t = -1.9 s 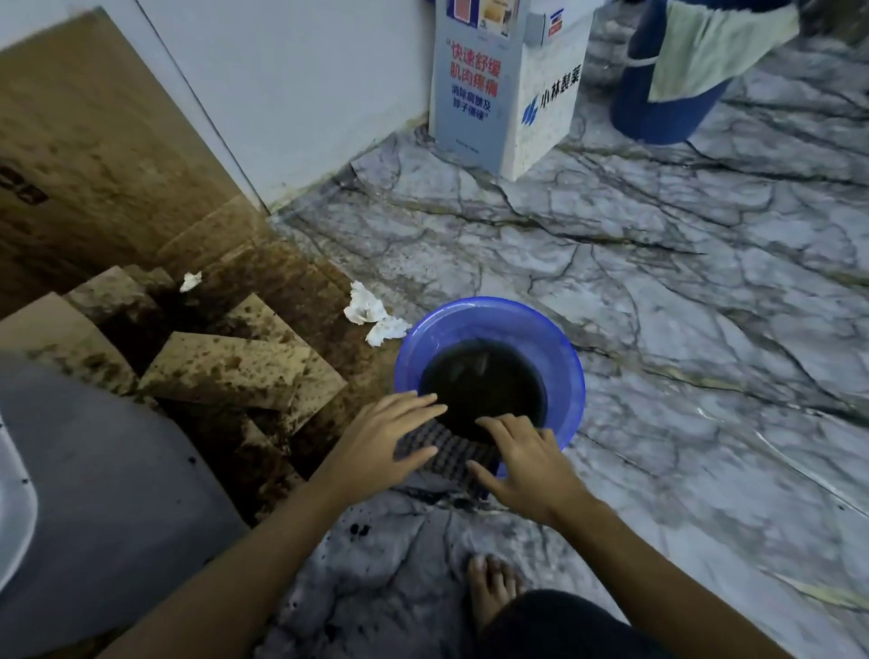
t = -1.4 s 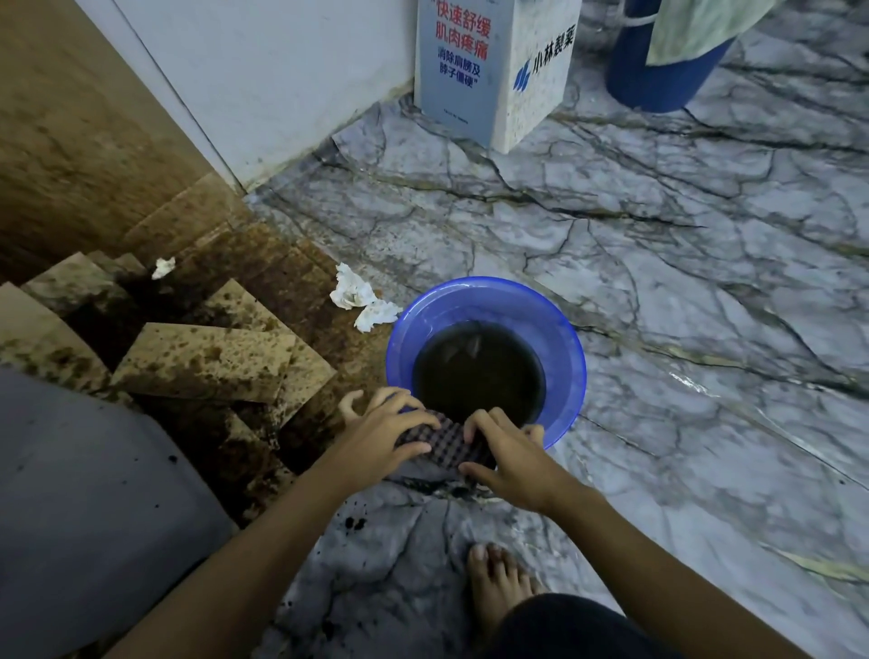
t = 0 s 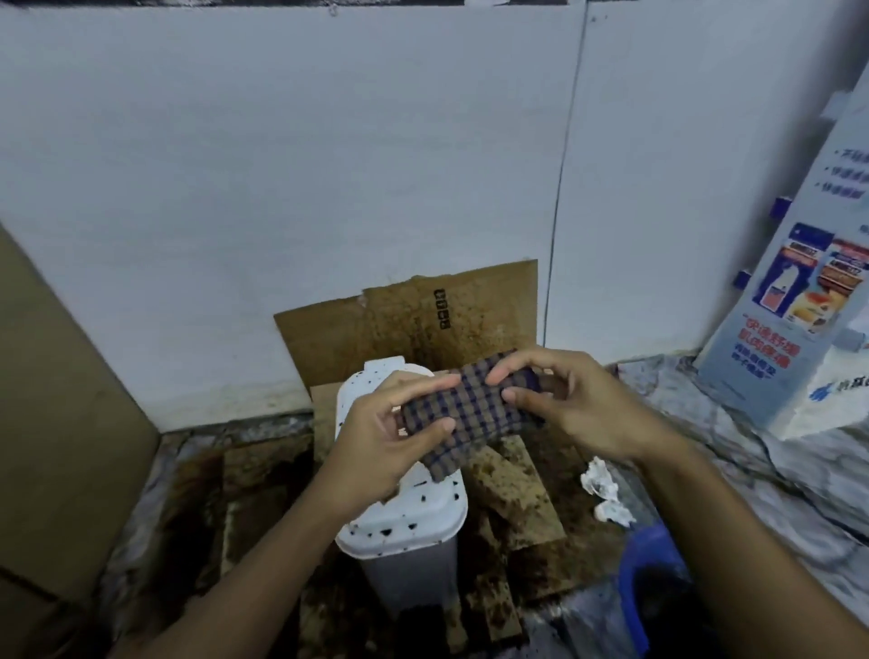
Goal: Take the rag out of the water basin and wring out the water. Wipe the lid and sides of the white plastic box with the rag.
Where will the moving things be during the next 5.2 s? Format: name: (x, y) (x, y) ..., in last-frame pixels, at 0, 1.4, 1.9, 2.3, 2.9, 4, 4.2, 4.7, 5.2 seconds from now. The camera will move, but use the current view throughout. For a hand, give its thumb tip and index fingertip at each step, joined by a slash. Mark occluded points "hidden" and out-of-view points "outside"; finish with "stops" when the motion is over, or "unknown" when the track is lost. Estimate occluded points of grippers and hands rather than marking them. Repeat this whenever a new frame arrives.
dark checkered rag: (470, 410) (423, 451) (419, 456) (411, 454) (407, 434) (412, 486) (410, 485) (407, 415) (404, 407)
left hand: (449, 424)/(457, 382) (409, 451)/(402, 407) (378, 442)/(365, 417) (370, 446)/(355, 419) (377, 452)/(356, 419) (372, 452)/(355, 423) stops
right hand: (507, 393)/(491, 385) (427, 438)/(418, 411) (422, 454)/(421, 414) (408, 450)/(422, 408) (399, 436)/(419, 393) (399, 502)/(411, 446) (402, 497)/(412, 444) (395, 419)/(406, 385) (393, 413)/(406, 379)

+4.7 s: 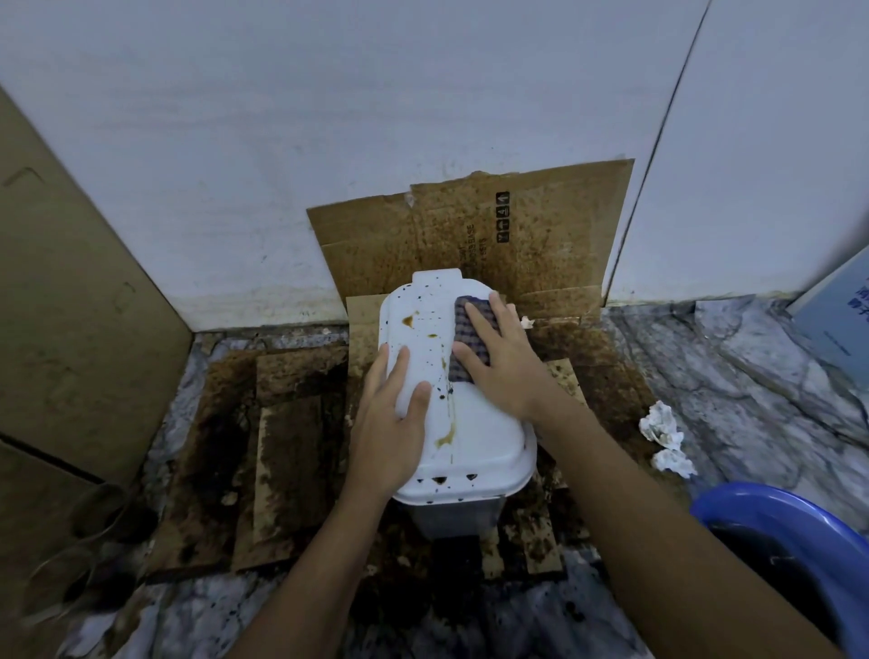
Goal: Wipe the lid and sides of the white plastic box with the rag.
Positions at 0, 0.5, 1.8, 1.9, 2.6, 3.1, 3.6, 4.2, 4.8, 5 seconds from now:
dark checkered rag: (471, 337) (467, 327) (409, 406) (415, 404) (424, 317) (432, 407) (432, 294) (428, 351) (429, 425) (431, 421)
left hand: (428, 377)/(408, 341) (424, 376)/(406, 342) (389, 385)/(392, 351) (408, 383)/(397, 344) (428, 304)/(404, 275) (442, 393)/(417, 340) (437, 282)/(418, 257) (434, 343)/(410, 306) (439, 409)/(412, 358) (439, 399)/(416, 353)
right hand: (455, 341)/(468, 301) (452, 333)/(468, 294) (472, 374)/(484, 332) (470, 376)/(486, 333) (469, 376)/(489, 328) (472, 362)/(489, 321) (471, 359)/(485, 319) (472, 362)/(486, 322) (475, 359)/(488, 324) (481, 363)/(483, 325)

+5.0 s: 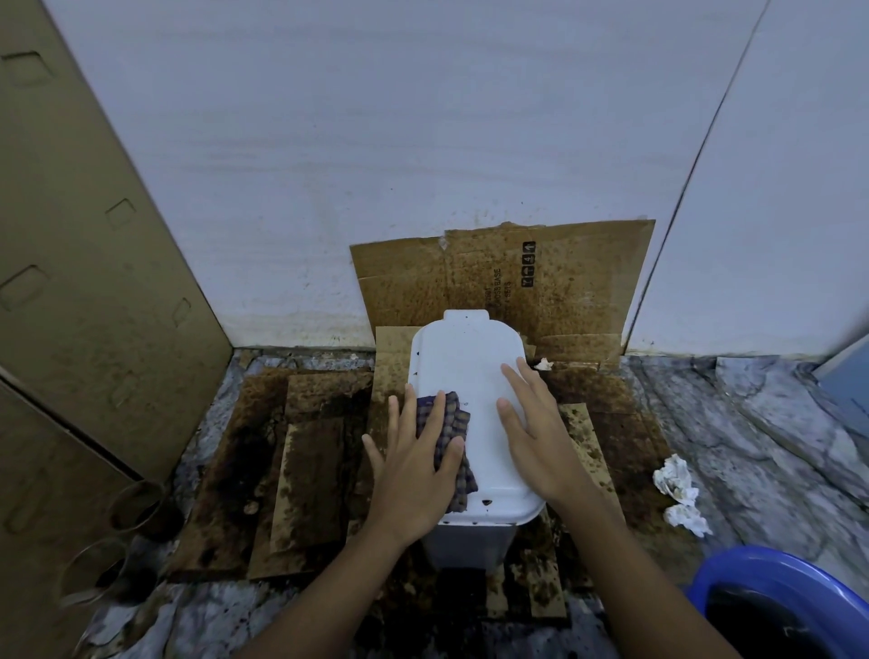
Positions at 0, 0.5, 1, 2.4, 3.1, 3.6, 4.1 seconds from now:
dark checkered rag: (449, 448) (449, 442) (494, 437) (412, 424) (424, 426) (429, 380) (432, 349)
white lidded plastic box: (478, 442) (478, 442) (478, 442) (415, 432) (411, 426) (416, 427) (421, 431)
left hand: (459, 428)/(441, 385) (404, 395)/(406, 366) (444, 398)/(421, 369) (394, 383)/(389, 360) (402, 404)/(401, 370) (403, 411)/(401, 373) (403, 411)/(404, 374)
right hand: (499, 399)/(503, 365) (459, 417)/(447, 383) (497, 431)/(507, 387) (417, 420)/(437, 381) (430, 419)/(449, 381) (430, 370)/(450, 344) (432, 344)/(449, 325)

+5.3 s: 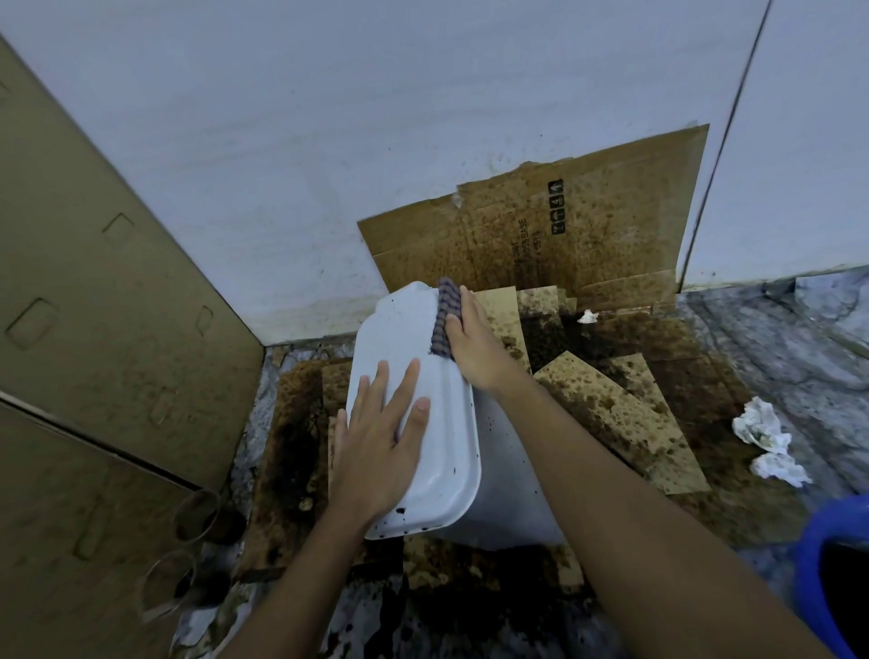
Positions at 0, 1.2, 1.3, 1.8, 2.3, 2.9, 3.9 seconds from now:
dark checkered rag: (447, 317) (432, 443) (429, 442) (428, 457) (431, 451) (444, 463) (517, 480)
white lidded plastic box: (448, 424) (457, 426) (457, 425) (450, 428) (443, 427) (433, 437) (438, 436)
left hand: (425, 400)/(420, 359) (414, 377)/(383, 348) (413, 382)/(376, 351) (407, 390)/(365, 355) (398, 393)/(385, 351) (385, 401)/(359, 361) (394, 398)/(371, 355)
right hand: (445, 311)/(463, 287) (440, 437)/(452, 392) (439, 438)/(450, 394) (437, 453)/(445, 405) (442, 449)/(448, 406) (445, 458)/(454, 416) (520, 474)/(528, 444)

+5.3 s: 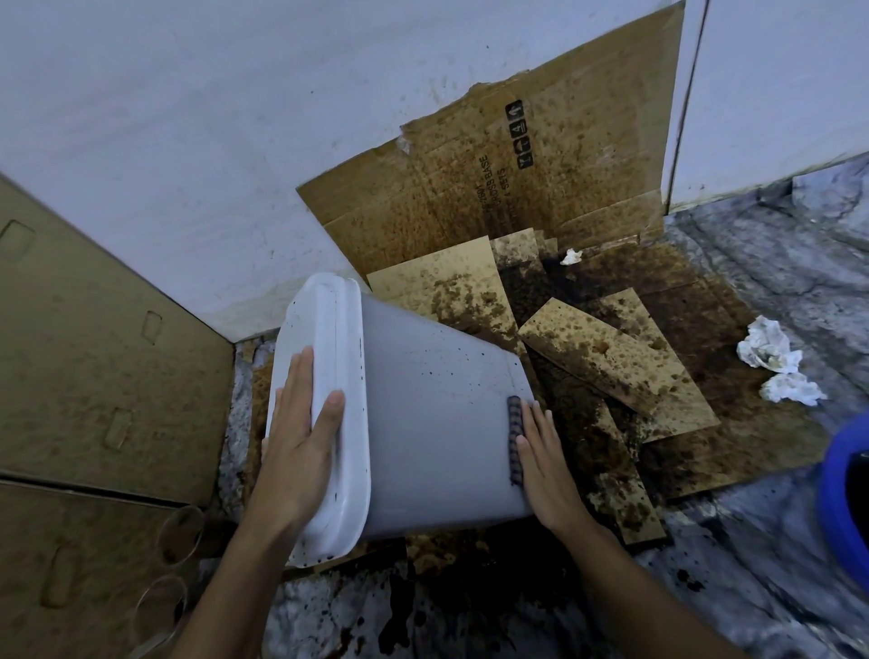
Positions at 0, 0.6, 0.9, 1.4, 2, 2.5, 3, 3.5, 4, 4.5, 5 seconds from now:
dark checkered rag: (516, 439) (489, 363) (445, 365) (407, 362) (498, 378) (376, 346) (447, 359) (485, 386) (446, 391) (402, 366) (427, 395)
left hand: (335, 389)/(305, 345) (338, 388)/(308, 341) (338, 387)/(310, 339) (336, 388)/(305, 342) (331, 391)/(303, 346) (338, 389)/(309, 341) (337, 388)/(308, 340) (347, 382)/(318, 334) (362, 370)/(332, 328) (367, 364)/(359, 322) (369, 380)/(322, 350)
right hand: (518, 434)/(525, 401) (489, 356)/(494, 332) (448, 357)/(454, 322) (413, 357)/(418, 318) (495, 369)/(502, 347) (381, 338)/(383, 298) (454, 354)/(458, 323) (488, 378)/(492, 353) (445, 369)/(444, 339) (389, 352)/(398, 297) (419, 388)/(439, 320)

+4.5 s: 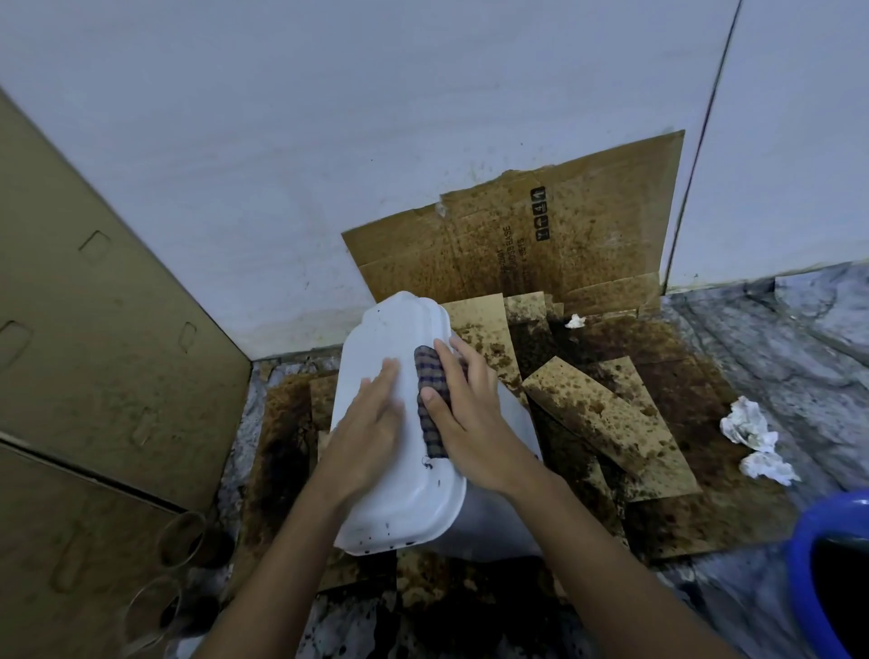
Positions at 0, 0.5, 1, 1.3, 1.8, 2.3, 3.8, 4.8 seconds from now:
dark checkered rag: (432, 398) (452, 425) (461, 422) (436, 380) (435, 330) (448, 442) (478, 415) (466, 401)
white lidded plastic box: (421, 435) (421, 435) (437, 432) (433, 435) (436, 436) (436, 435) (447, 433) (493, 440)
left hand: (403, 393)/(397, 357) (404, 406)/(361, 377) (436, 399)/(394, 366) (412, 410)/(377, 372) (417, 410)/(380, 370) (419, 409)/(385, 373) (428, 399)/(402, 366) (459, 399)/(453, 379)
right hand: (425, 385)/(434, 341) (447, 418)/(467, 364) (457, 410)/(472, 362) (433, 361)/(449, 325) (433, 318)/(443, 294) (447, 434)/(464, 383) (473, 403)/(493, 358) (473, 402)/(474, 333)

